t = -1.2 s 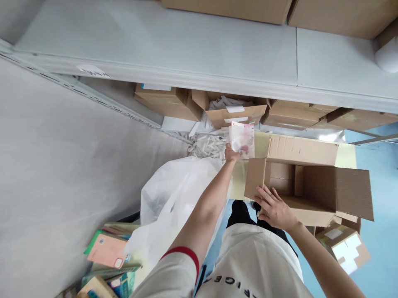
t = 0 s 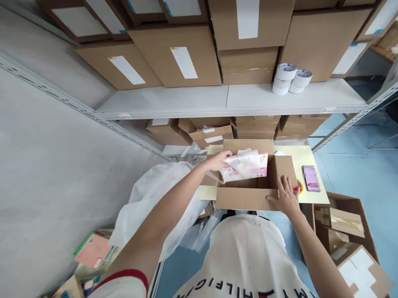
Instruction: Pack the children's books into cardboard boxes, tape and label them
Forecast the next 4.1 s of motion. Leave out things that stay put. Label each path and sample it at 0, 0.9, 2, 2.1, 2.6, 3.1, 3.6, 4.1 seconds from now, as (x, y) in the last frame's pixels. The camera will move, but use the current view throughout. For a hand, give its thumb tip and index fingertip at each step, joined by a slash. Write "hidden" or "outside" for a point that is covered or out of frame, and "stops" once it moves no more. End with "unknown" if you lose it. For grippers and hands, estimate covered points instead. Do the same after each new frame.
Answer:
pink and white plastic-wrapped booklets: (245, 166) (245, 177) hidden hidden hidden hidden hidden hidden
small cardboard box with white stickers: (250, 176) (249, 175) (248, 167) (248, 166) (249, 172) (234, 165) (234, 165) (244, 175)
orange and blue tape dispenser: (299, 187) (299, 187) (299, 187) (299, 187) (299, 187) (299, 187) (286, 174) hidden
left hand: (231, 168)/(232, 160) (192, 181)/(195, 182) (222, 173)/(218, 171) (222, 173)/(220, 171) (227, 174)/(224, 166) (241, 179)/(234, 160) (242, 184)/(235, 160) (252, 197)/(247, 168)
right hand: (269, 193)/(276, 176) (289, 178)/(300, 167) (270, 167)/(276, 153) (271, 154)/(275, 145) (271, 163)/(267, 162) (264, 159)/(261, 156) (284, 188)/(287, 187) unknown

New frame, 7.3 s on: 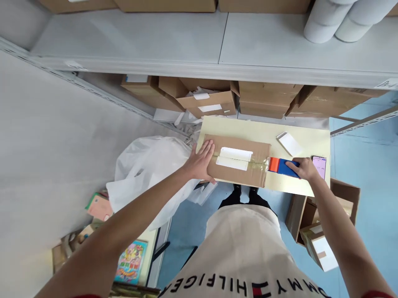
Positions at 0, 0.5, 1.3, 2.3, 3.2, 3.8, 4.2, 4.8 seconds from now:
small cardboard box with white stickers: (236, 161) (221, 155) (219, 155) (223, 160) (225, 150) stops
orange and blue tape dispenser: (285, 167) (279, 159) (286, 162) (291, 172) stops
left hand: (217, 182)/(214, 145) (255, 176)/(259, 150) (249, 162)/(242, 142) (180, 149)/(195, 145) (203, 153)/(199, 143) (258, 139)/(259, 128) (274, 145)/(273, 138) (291, 150)/(287, 135)
right hand: (285, 161)/(294, 170) (278, 157)/(287, 162) (287, 168)/(289, 165) (253, 157)/(256, 153) (248, 174)/(254, 160) (283, 154)/(290, 144) (289, 151)/(289, 143) (292, 140)/(286, 140)

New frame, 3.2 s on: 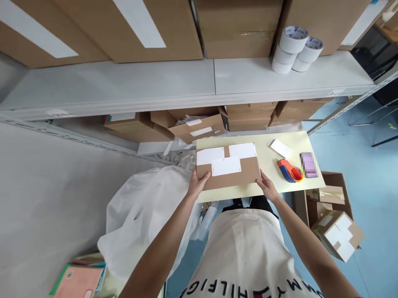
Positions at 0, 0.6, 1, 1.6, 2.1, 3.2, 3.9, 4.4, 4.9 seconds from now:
white adhesive label: hidden hidden hidden (280, 142) (270, 137) (279, 134) (273, 162) (256, 188) (266, 187)
left hand: (210, 172)/(202, 165) (257, 147)/(255, 138) (269, 150)/(266, 145) (284, 150)/(276, 139) (267, 131)/(263, 127) (277, 123)/(273, 128) (266, 175)/(262, 176) (247, 196)/(247, 194) (273, 193)/(268, 197)
right hand: (257, 180)/(257, 167) (277, 157)/(280, 147) (282, 153)/(280, 146) (282, 142)/(277, 144) (278, 137)/(275, 142) (284, 133)/(284, 128) (264, 181)/(259, 173) (255, 196)/(249, 192) (271, 200)/(267, 195)

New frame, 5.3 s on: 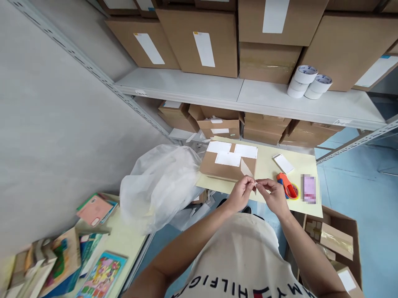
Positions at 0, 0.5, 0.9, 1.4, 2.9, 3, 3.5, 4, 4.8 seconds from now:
white adhesive label: (247, 170) (250, 167) (246, 149) (239, 157) (228, 166) (228, 166) (230, 171) (247, 163) (261, 146)
white label backing paper: hidden (224, 161) (184, 136) (196, 124) hidden hidden hidden hidden hidden
left hand: (256, 181)/(253, 186) (215, 154)/(211, 161) (185, 137)/(181, 139) (188, 108)/(190, 106) (213, 162)/(213, 168) (214, 162)/(214, 167) (216, 175)/(207, 158) (217, 173)/(202, 150) (208, 165)/(205, 158)
right hand: (255, 183)/(254, 186) (263, 165)/(264, 171) (252, 153)/(255, 159) (244, 157)/(246, 165) (238, 172)/(239, 171) (238, 172)/(239, 170) (233, 187)/(240, 170) (237, 182)/(245, 167) (244, 175)/(266, 161)

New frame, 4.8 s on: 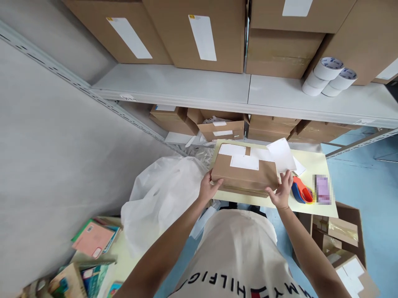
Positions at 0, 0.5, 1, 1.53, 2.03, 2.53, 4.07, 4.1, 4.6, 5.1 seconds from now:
small cardboard box with white stickers: (245, 169) (246, 176) (247, 173) (247, 173) (247, 173) (247, 173) (244, 180) (243, 180) (299, 208) (334, 189)
white adhesive label: (281, 155) (277, 155) (254, 167) (250, 171) (251, 173) (252, 171) (251, 174) (251, 174) (372, 231) outside
left hand: (222, 178)/(217, 170) (228, 161)/(224, 157) (240, 166)/(236, 168) (235, 172)/(236, 171) (245, 176)/(248, 166) (242, 174)/(245, 162) (225, 167)/(221, 162) (225, 167)/(222, 162) (362, 206)/(342, 183) (392, 226)/(376, 212)
right hand: (266, 188)/(288, 171) (278, 173)/(282, 157) (268, 173)/(267, 170) (259, 176)/(259, 173) (248, 185)/(252, 169) (249, 188)/(251, 172) unknown

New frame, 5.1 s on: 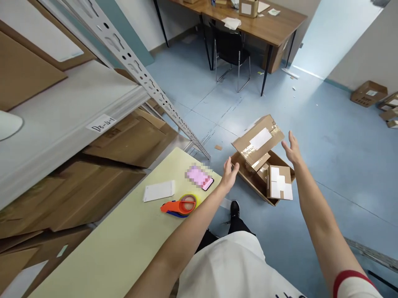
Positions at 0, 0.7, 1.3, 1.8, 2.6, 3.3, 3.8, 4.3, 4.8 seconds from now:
orange and blue tape dispenser: (181, 205) (181, 205) outside outside hidden hidden hidden hidden hidden
left hand: (236, 167)/(232, 160) (185, 220)/(185, 217) outside outside outside outside unknown
right hand: (282, 142)/(287, 132) (205, 203)/(203, 192) outside outside outside outside unknown

